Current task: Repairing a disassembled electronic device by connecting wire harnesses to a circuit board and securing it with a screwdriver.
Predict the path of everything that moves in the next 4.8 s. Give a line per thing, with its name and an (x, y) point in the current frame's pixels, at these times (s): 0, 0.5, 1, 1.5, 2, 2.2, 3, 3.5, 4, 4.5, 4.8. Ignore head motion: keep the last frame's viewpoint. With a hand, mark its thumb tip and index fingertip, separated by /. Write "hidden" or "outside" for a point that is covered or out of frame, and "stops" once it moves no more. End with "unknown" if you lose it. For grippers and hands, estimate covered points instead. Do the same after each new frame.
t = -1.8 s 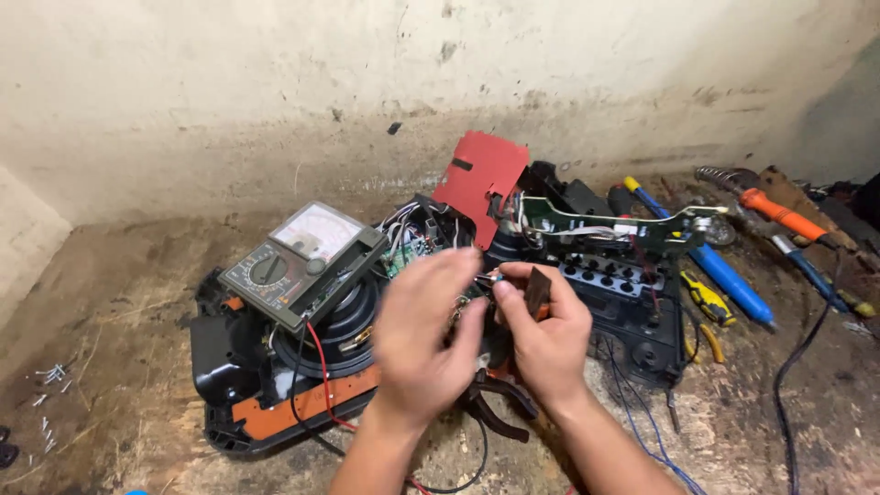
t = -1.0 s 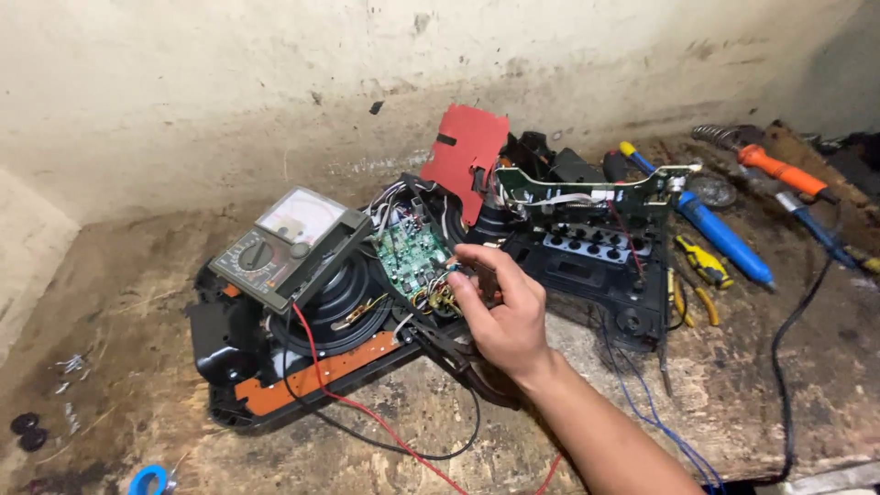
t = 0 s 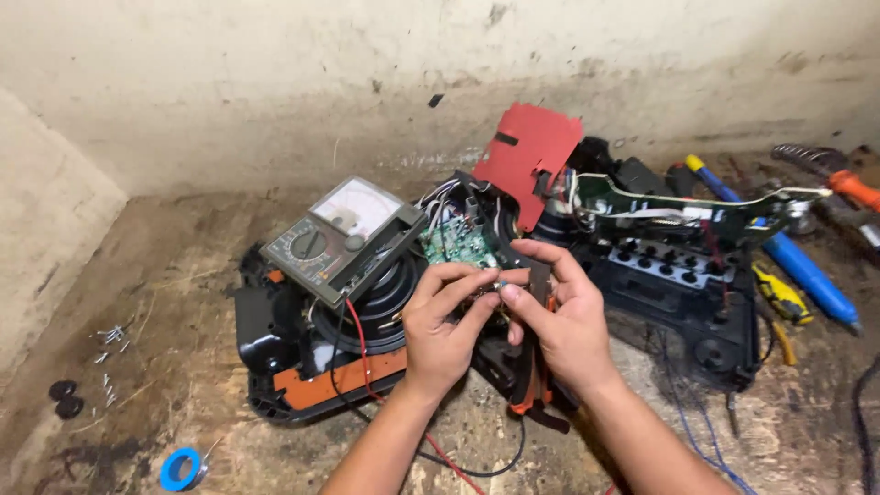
small blue electronic component: (492, 286) (476, 288) (475, 294) (470, 293) stops
dark flat scraping strip: (538, 281) (532, 296) (499, 297) (494, 295) (492, 295) (494, 295) (499, 291) stops
left hand: (501, 292)/(491, 268) (476, 301)/(471, 292) (468, 302)/(466, 299) (465, 303)/(467, 302) stops
right hand: (508, 290)/(518, 246) (525, 305)/(525, 300) (496, 310)/(500, 295) (497, 306)/(502, 291) (495, 307)/(501, 292) (495, 304)/(502, 290) stops

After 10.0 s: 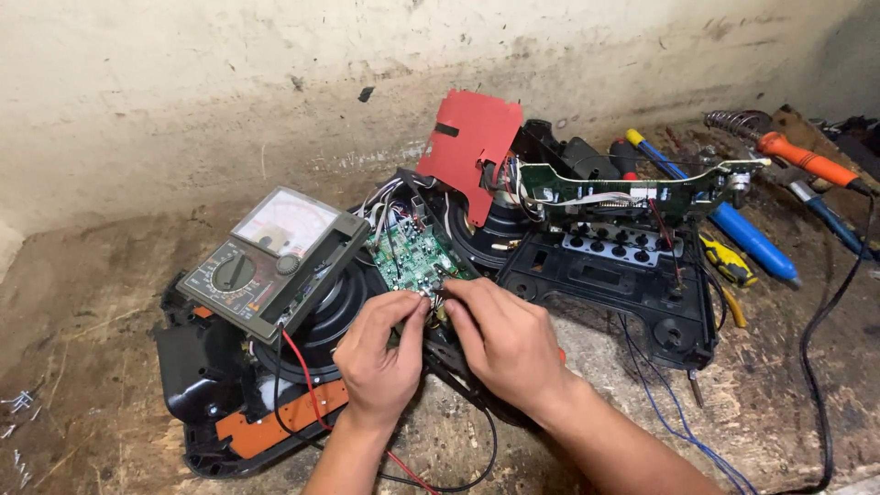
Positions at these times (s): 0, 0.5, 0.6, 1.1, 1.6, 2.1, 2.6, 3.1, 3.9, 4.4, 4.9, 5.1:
dark flat scraping strip: (451, 293) (450, 294) (452, 287) (451, 289) (452, 287) (457, 286) (456, 291) (455, 291) (449, 292) (465, 273) (450, 294) (453, 297)
right hand: (452, 303)/(450, 287) (450, 303)/(448, 287) (452, 301)/(450, 285) (451, 304)/(451, 285) (453, 302)/(451, 282) (455, 303)/(455, 282) (456, 307)/(453, 287) (454, 308)/(454, 286) (448, 303)/(442, 286) (472, 288)/(469, 268) (452, 306)/(447, 285) (451, 307)/(443, 289)

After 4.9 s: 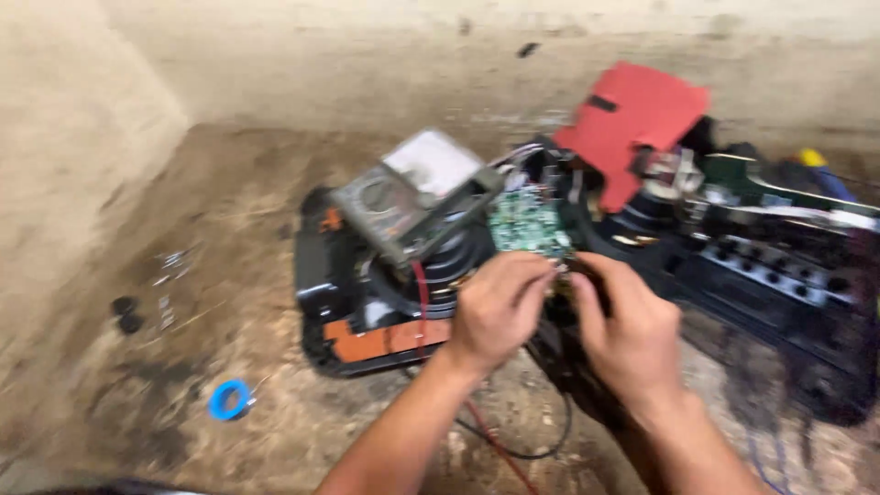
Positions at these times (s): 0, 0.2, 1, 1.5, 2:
small blue electronic component: (557, 265) (566, 267) (568, 265) (426, 313) hidden
left hand: (549, 273)/(553, 270) (560, 272)/(562, 270) (564, 271)/(566, 272) (411, 326)/(401, 316) (171, 343)/(166, 343)
right hand: (578, 279)/(580, 257) (581, 279)/(578, 259) (582, 279)/(578, 260) (859, 375)/outside unknown

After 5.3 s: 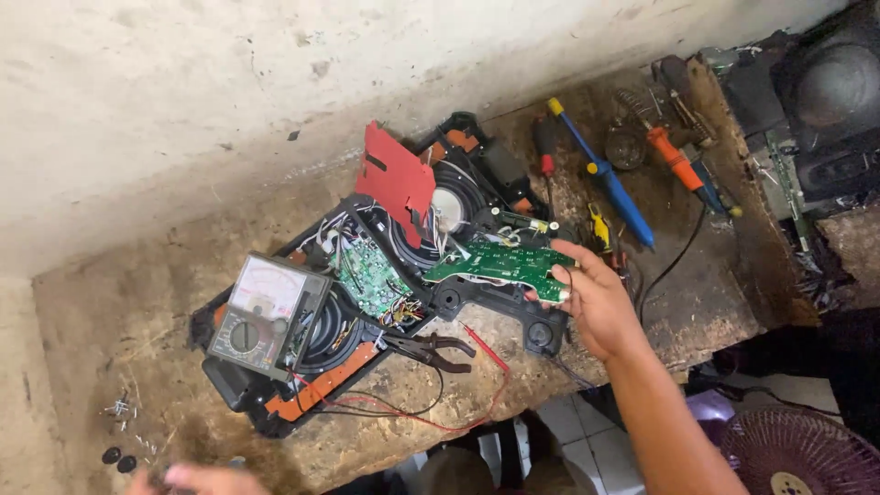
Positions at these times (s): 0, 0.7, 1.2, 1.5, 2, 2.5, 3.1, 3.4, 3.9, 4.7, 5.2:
black plastic control panel: (520, 305) (520, 305) (521, 281) (524, 266) (525, 260) (520, 258) (521, 263) (522, 262) (521, 264) (518, 265) (512, 272)
left hand: (232, 480)/(244, 462) (422, 299)/(435, 286) (425, 297)/(439, 282) (434, 304)/(446, 289) (436, 300)/(443, 282) (456, 294)/(455, 289) (482, 282)/(491, 296) (483, 283)/(487, 300) (477, 284)/(480, 300) (480, 280)/(485, 300) (476, 283)/(481, 294)
right hand: (555, 268)/(555, 243) (554, 299)/(565, 252) (556, 299)/(570, 256) (559, 297)/(580, 255) (557, 295)/(579, 257) (596, 236)/(607, 209) (581, 243)/(575, 232) (581, 249)/(575, 237) (577, 261)/(573, 241) (574, 262)/(569, 254) (566, 277)/(566, 242)

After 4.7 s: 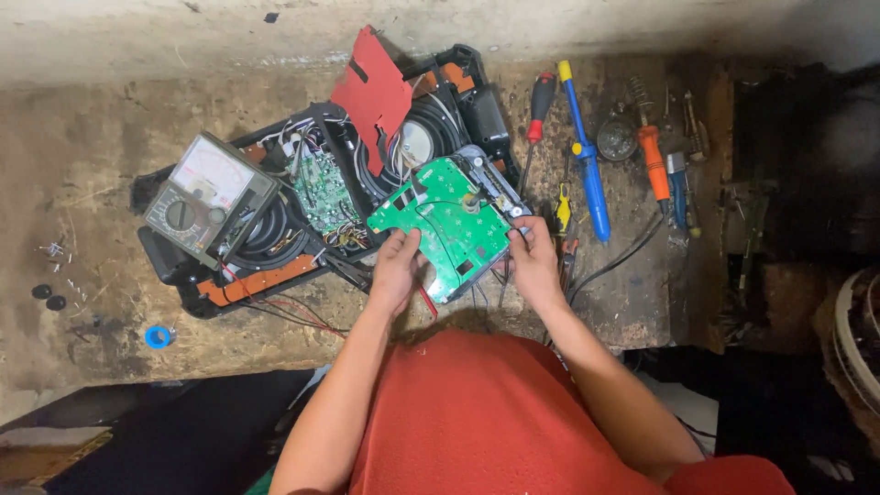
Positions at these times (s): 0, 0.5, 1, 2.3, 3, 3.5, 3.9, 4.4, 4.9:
large green circuit board: (444, 221) (445, 226) (440, 227) (439, 230) (441, 235) (435, 238) (430, 239) (435, 233) (423, 242)
black plastic control panel: (465, 223) (457, 228) (453, 229) (451, 238) (452, 240) (445, 241) (440, 242) (444, 240) (429, 261)
left hand: (417, 227)/(416, 247) (414, 229)/(415, 240) (414, 231)/(406, 243) (428, 225)/(416, 239) (424, 236)/(420, 233) (423, 234)/(418, 233) (409, 227)/(400, 236) (418, 223)/(406, 225) (417, 230)/(417, 229)
right hand: (516, 236)/(515, 227) (505, 248)/(518, 214) (506, 242)/(510, 215) (468, 178)/(466, 168) (465, 178)/(470, 172) (457, 190)/(468, 181) (456, 194)/(467, 183) (449, 194)/(459, 165) (395, 227)/(371, 221)

